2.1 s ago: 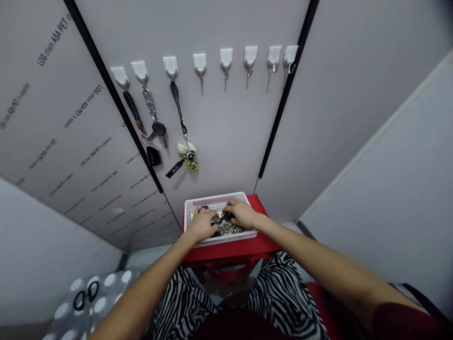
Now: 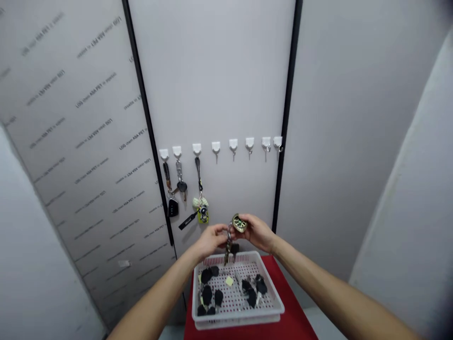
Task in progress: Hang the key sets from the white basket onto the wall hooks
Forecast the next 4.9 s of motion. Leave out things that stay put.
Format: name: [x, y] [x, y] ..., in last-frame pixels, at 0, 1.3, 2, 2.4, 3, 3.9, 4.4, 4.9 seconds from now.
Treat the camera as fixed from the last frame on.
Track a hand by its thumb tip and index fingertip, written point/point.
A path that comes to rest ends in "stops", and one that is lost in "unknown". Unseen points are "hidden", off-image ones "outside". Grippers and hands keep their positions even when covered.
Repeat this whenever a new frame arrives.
key ring with brass charm: [234, 233] [218, 176] stops
small bunch of black keys: [210, 274] [210, 274] [210, 274] [210, 274] [210, 274] [229, 261] [236, 170] [235, 166]
large bunch of black and silver keys: [248, 292] [248, 292] [248, 292] [248, 292] [241, 276] [258, 284] stops
left hand: [233, 237]/[233, 232] [216, 202]/[218, 199] [208, 272]/[209, 270] [206, 278]/[211, 274] [202, 271]/[205, 258] [225, 251]/[229, 253] [228, 166]/[233, 162] [229, 204]/[233, 197]

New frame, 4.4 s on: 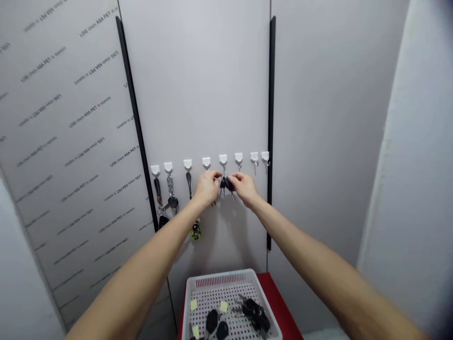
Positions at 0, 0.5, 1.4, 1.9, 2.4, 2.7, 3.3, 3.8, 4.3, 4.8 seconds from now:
large bunch of black and silver keys: [248, 309] [248, 309] [243, 305] [229, 273] [237, 244] [239, 181] [242, 177] stops
wide black-headed keys on ring: [216, 325] [216, 325] [216, 325] [216, 325] [216, 325] [216, 325] [216, 325] [211, 316] [238, 255] [258, 172]
left hand: [216, 181]/[221, 177] [218, 220]/[222, 213] [214, 313]/[218, 304] [232, 274]/[233, 272] [228, 240]/[229, 236] [237, 191]/[238, 180] [217, 251]/[220, 242] [214, 326]/[211, 311] [234, 265]/[235, 256] [261, 195]/[259, 181]
right hand: [228, 176]/[227, 180] [235, 196]/[234, 191] [251, 308]/[252, 311] [238, 270]/[236, 269] [237, 233]/[236, 238] [241, 173]/[239, 175] [249, 207]/[246, 200] [222, 316]/[215, 312] [244, 246]/[240, 244] [260, 163]/[257, 162]

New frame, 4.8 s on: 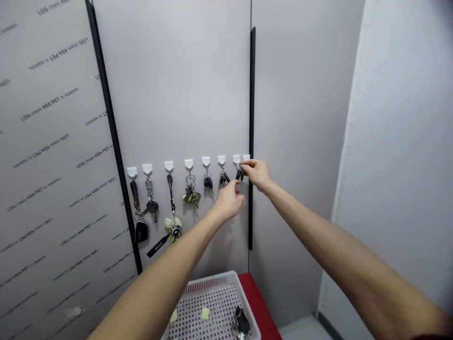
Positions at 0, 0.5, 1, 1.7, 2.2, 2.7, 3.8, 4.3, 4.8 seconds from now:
black car fob with leather strap: [139, 214] [139, 214] [139, 214] [139, 214] [139, 214] [139, 214] hidden [126, 172] [128, 164]
black-headed keys on silver clip: [151, 199] [151, 199] [151, 199] [151, 199] [151, 199] [151, 199] hidden [135, 158] [143, 160]
black lanyard with green charm: [173, 226] [173, 226] [173, 226] [173, 226] [173, 226] [173, 226] [173, 226] [173, 226] [164, 213]
key ring with brass charm: [191, 194] [191, 194] [191, 194] [191, 194] [191, 194] [191, 194] [189, 191] [187, 171] [186, 178]
black keys with silver blades: [241, 322] [241, 322] [236, 318] [244, 220] [248, 176] [246, 180] stops
pair of black-headed keys: outside outside outside [194, 329] hidden hidden outside stops
left hand: [241, 197]/[240, 184] [205, 292]/[210, 278] [177, 337]/outside [183, 330]/[192, 325] unknown
right hand: [241, 166]/[239, 165] [248, 200]/[245, 192] [235, 309]/[237, 314] [247, 207]/[246, 208] [251, 167]/[248, 167] [229, 231]/[226, 232] [187, 195]/[190, 189] [188, 160]/[188, 163] [184, 165]/[184, 167]

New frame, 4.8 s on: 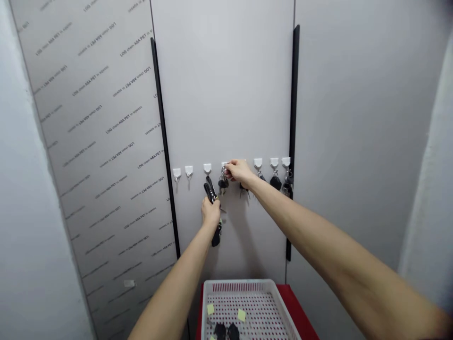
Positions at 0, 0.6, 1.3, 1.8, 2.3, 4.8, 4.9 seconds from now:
black car fob with leather strap: [182, 166] [184, 156] [211, 234] [233, 300] stops
black lanyard with green charm: [206, 210] [196, 189] [249, 311] [249, 322] stops
key ring with brass charm: [224, 179] [248, 280] hidden hidden hidden hidden hidden
large bunch of black and silver keys: [260, 178] [260, 178] [261, 179] [266, 160] [256, 164] hidden hidden
right hand: [225, 168]/[225, 169] [248, 268]/[247, 272] [266, 179]/[265, 173] [272, 157]/[267, 156] [257, 162]/[250, 163] [285, 319]/[278, 313] [283, 321]/[279, 321]

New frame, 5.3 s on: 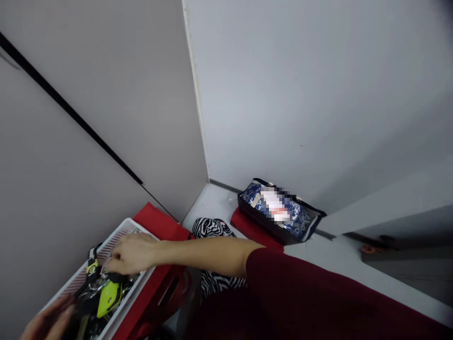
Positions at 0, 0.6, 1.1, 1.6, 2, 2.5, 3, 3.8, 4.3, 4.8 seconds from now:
black lanyard with green charm: [108, 295] [108, 295] [108, 295] [108, 295] [95, 301] outside hidden hidden hidden hidden
right hand: [103, 269]/[120, 269] outside outside outside/[48, 289] [62, 284]/[63, 277] outside unknown

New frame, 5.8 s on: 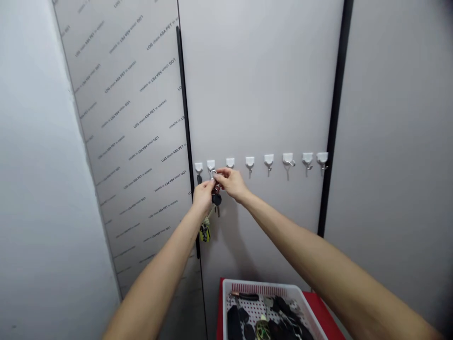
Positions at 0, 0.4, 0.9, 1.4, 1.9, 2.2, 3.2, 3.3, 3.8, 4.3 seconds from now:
key ring with brass charm: [263, 328] [263, 328] [263, 328] [267, 327] [254, 286] [256, 280] [233, 188] [230, 185] [231, 189] [231, 189]
left hand: [217, 179]/[219, 186] [213, 180]/[216, 187] [244, 287]/[244, 274] [260, 330]/[260, 323] [252, 277]/[252, 275] [248, 262]/[248, 260] [229, 177]/[230, 175] [227, 176]/[227, 173] [246, 271]/[248, 267] [276, 321]/[276, 310]
right hand: [214, 176]/[213, 174] [213, 177]/[212, 175] [267, 306]/[261, 299] unknown

